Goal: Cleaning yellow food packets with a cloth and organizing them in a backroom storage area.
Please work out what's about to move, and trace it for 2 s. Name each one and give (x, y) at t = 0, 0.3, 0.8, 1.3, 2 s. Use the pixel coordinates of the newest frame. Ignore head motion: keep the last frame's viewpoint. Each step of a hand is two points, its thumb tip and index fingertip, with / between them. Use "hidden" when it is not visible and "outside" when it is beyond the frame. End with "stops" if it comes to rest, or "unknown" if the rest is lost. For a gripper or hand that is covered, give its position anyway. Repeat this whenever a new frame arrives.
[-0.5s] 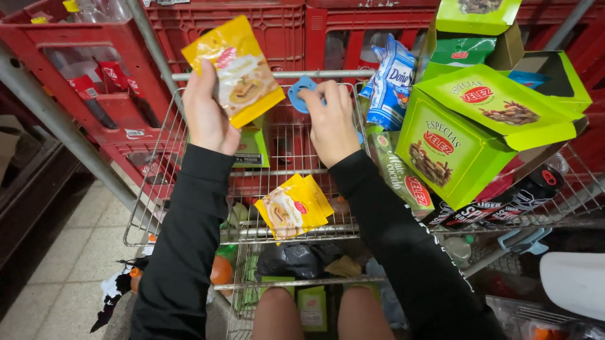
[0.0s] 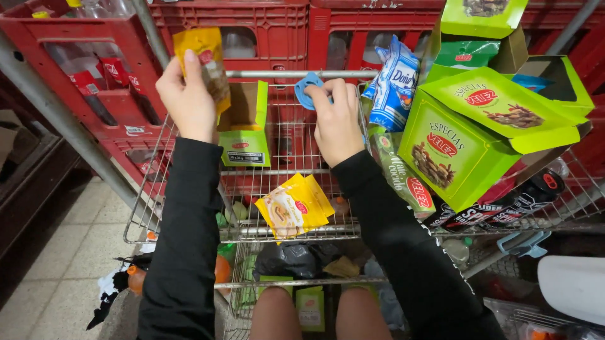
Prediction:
yellow food packet: (204, 68) (218, 82) (243, 104) hidden hidden
left hand: (189, 56)/(202, 57) (207, 66)/(210, 71) (238, 106)/(231, 98) (244, 118)/(236, 105) (243, 113)/(243, 105)

